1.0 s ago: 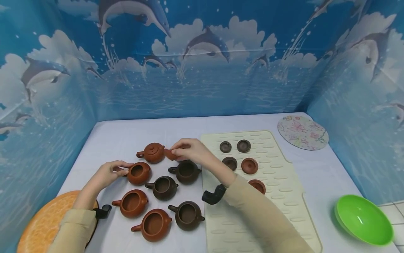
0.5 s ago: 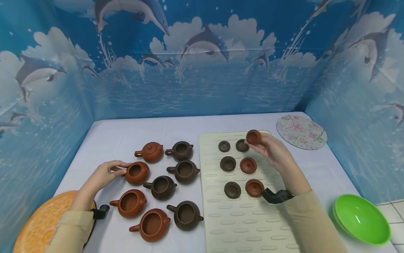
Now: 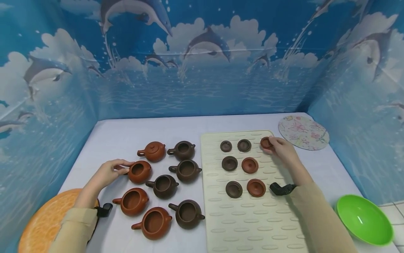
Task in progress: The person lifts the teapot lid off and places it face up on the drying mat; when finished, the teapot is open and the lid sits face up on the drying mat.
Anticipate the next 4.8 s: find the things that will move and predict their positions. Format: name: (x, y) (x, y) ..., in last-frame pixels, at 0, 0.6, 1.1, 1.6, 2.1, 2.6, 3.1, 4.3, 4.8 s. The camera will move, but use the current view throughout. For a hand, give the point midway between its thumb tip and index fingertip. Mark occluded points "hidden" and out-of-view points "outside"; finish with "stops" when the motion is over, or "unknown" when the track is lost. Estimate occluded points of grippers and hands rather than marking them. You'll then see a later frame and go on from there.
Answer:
small red clay teapot lid: (154, 147) (154, 147) (154, 147) (154, 147) (154, 147) (149, 148) (150, 147) (246, 144) hidden
left hand: (138, 168) (137, 168) (136, 168) (142, 148) (152, 147) stops
right hand: (275, 138) (271, 139) (271, 134) (227, 125) (165, 141) (155, 147) (158, 147) (252, 141) unknown

